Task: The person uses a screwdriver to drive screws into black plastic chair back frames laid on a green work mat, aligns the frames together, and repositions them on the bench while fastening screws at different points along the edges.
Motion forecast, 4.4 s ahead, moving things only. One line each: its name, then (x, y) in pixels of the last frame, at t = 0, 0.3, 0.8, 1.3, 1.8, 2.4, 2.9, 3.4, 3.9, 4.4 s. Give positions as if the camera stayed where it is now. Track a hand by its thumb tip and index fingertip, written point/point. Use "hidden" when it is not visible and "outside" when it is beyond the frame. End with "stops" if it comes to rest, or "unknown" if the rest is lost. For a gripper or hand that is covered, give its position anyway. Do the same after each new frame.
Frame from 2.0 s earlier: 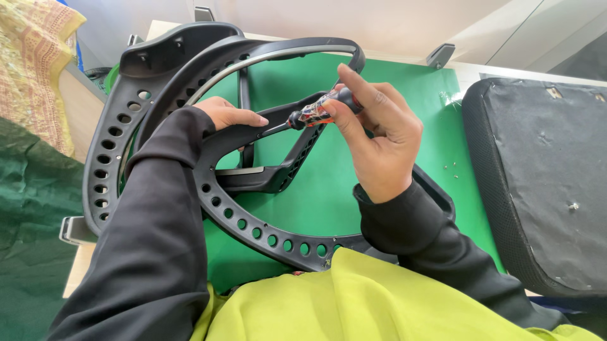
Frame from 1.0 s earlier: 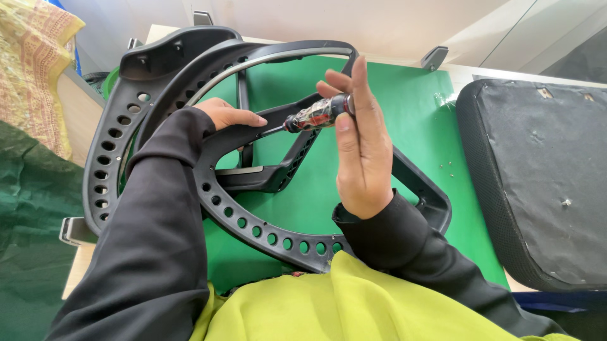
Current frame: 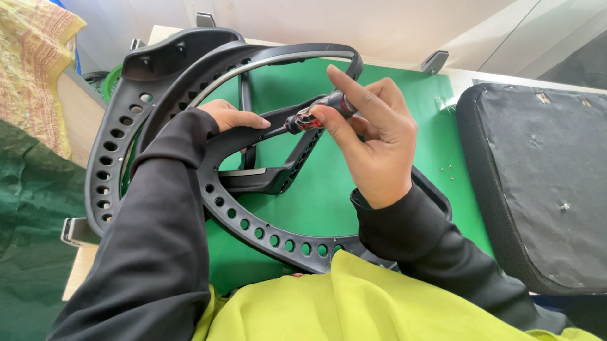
black and red screwdriver: (311, 117) (292, 125) (306, 113) (302, 110) (308, 109) (298, 112) (304, 114) (311, 123) (312, 118) (335, 113)
right hand: (317, 111)/(331, 62) (314, 129)/(308, 80) (321, 94)/(332, 58) (323, 102)/(322, 66) (343, 110)/(339, 67) (314, 115)/(319, 78) (326, 114)/(333, 78) (330, 132)/(338, 97) (320, 122)/(336, 100) (363, 95)/(376, 55)

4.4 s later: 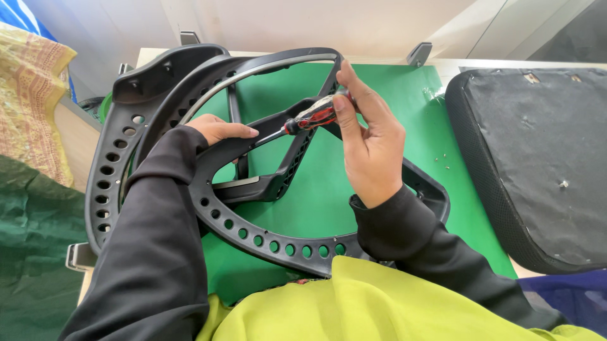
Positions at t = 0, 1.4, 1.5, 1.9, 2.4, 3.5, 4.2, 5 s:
black and red screwdriver: (311, 117) (428, 161) (445, 178) (459, 214) (475, 214) (447, 183) (448, 205) (453, 194)
black plastic chair frame with round holes: (290, 250) (295, 254) (296, 253) (297, 258) (299, 252) (288, 243) (289, 170) (269, 171)
left hand: (253, 133)/(241, 149) (251, 134)/(240, 148) (251, 134)/(241, 148) (256, 132)/(230, 156) (211, 116)/(208, 118) (272, 241)/(256, 232) (290, 155)/(268, 144) (268, 140)/(260, 134)
right hand: (335, 96)/(344, 54) (475, 135)/(462, 122) (490, 143)/(471, 130) (469, 179)/(452, 177) (480, 173)/(461, 180) (431, 185)/(444, 181) (430, 202)/(440, 210) (437, 195)/(445, 193)

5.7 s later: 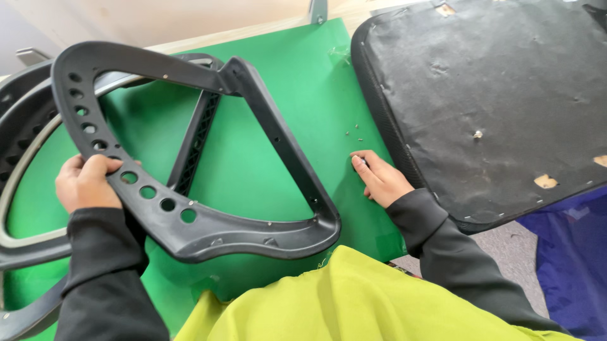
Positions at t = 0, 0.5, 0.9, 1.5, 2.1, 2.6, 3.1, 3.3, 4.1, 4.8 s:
black and red screwdriver: (364, 164) (366, 165) (367, 167) (356, 167) (355, 167) (351, 170) (342, 168) (338, 165) (347, 176) (347, 176)
black plastic chair frame with round holes: (138, 186) (139, 187) (142, 186) (146, 188) (152, 185) (152, 185) (163, 186) (162, 183) (165, 186) (161, 188)
left hand: (107, 164)/(107, 155) (111, 163)/(108, 151) (114, 161)/(112, 153) (122, 163)/(122, 148) (127, 159)/(127, 164) (127, 159)/(124, 162) (135, 160)/(132, 158) (136, 159)/(130, 159) (139, 161)/(138, 161) (134, 162)/(130, 156)
right hand: (357, 161)/(354, 159) (355, 163)/(358, 170) (350, 161)/(358, 168) (334, 169)/(360, 155) (337, 165)/(354, 143) (336, 160)/(352, 150) (330, 167)/(342, 153) (331, 168)/(335, 153) (360, 153)/(360, 147) (357, 146)/(360, 144)

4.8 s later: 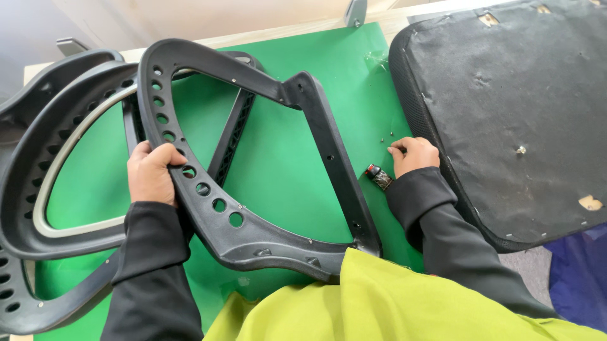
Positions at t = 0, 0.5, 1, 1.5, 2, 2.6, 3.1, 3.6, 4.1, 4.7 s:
black plastic chair frame with round holes: (195, 181) (198, 182) (200, 183) (206, 184) stops
small silver screw: (391, 149) (333, 139) (236, 124) (191, 138) (188, 139) (186, 135) (186, 141) (186, 141) (187, 138) (182, 137)
left hand: (176, 154)/(171, 148) (178, 156)/(165, 136) (181, 154)/(168, 133) stops
right hand: (392, 150)/(395, 148) (394, 134)/(403, 125) (244, 125)/(257, 107) (201, 139)/(220, 128) (196, 140)/(216, 129) (198, 137)/(217, 126) (196, 139)/(203, 128) (197, 138)/(194, 142) (196, 136)/(214, 132) (192, 145)/(189, 138)

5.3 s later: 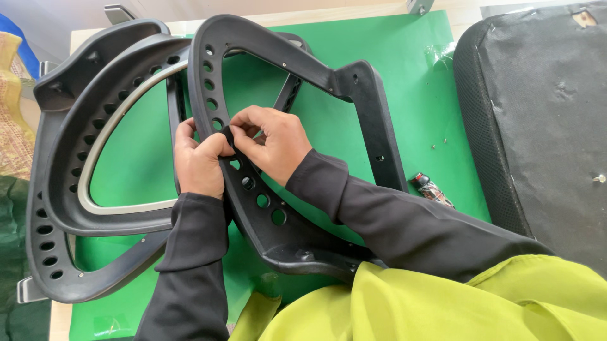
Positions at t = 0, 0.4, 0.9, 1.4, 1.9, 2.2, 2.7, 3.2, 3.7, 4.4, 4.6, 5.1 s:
black and red screwdriver: (433, 192) (433, 192) (433, 192) (433, 192) (433, 192) (433, 192) (433, 192) (438, 193) (516, 116) (364, 152) (351, 164) (335, 160)
right hand: (235, 132)/(234, 123) (235, 133)/(237, 125) (238, 133)/(240, 128) (237, 134)/(239, 125) (245, 148)/(235, 130) (265, 162)/(254, 124) (452, 178)/(452, 162) (429, 203)/(432, 163) (507, 115)/outside (364, 158)/(416, 130) (346, 171)/(404, 144) (333, 173)/(378, 151)

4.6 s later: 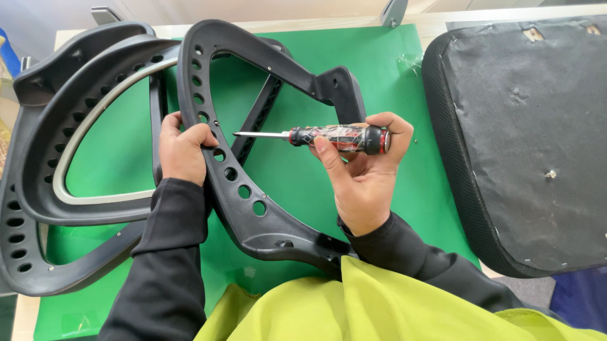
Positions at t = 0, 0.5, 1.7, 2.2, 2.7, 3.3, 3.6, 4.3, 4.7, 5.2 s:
black and red screwdriver: (324, 137) (311, 135) (305, 136) (303, 136) (298, 125) (265, 92) (259, 81) (265, 75) (271, 82) (274, 77)
small silver screw: (216, 122) (219, 123) (218, 124) (218, 124) (221, 122) (214, 126) (213, 129) (216, 134) stops
right hand: (321, 145)/(369, 119) (309, 147)/(348, 126) (304, 148)/(341, 127) (300, 149)/(340, 126) (289, 136)/(330, 114) (271, 92)/(307, 17) (283, 68)/outside (282, 63)/(285, 4) (293, 77)/(302, 0) (296, 65)/outside

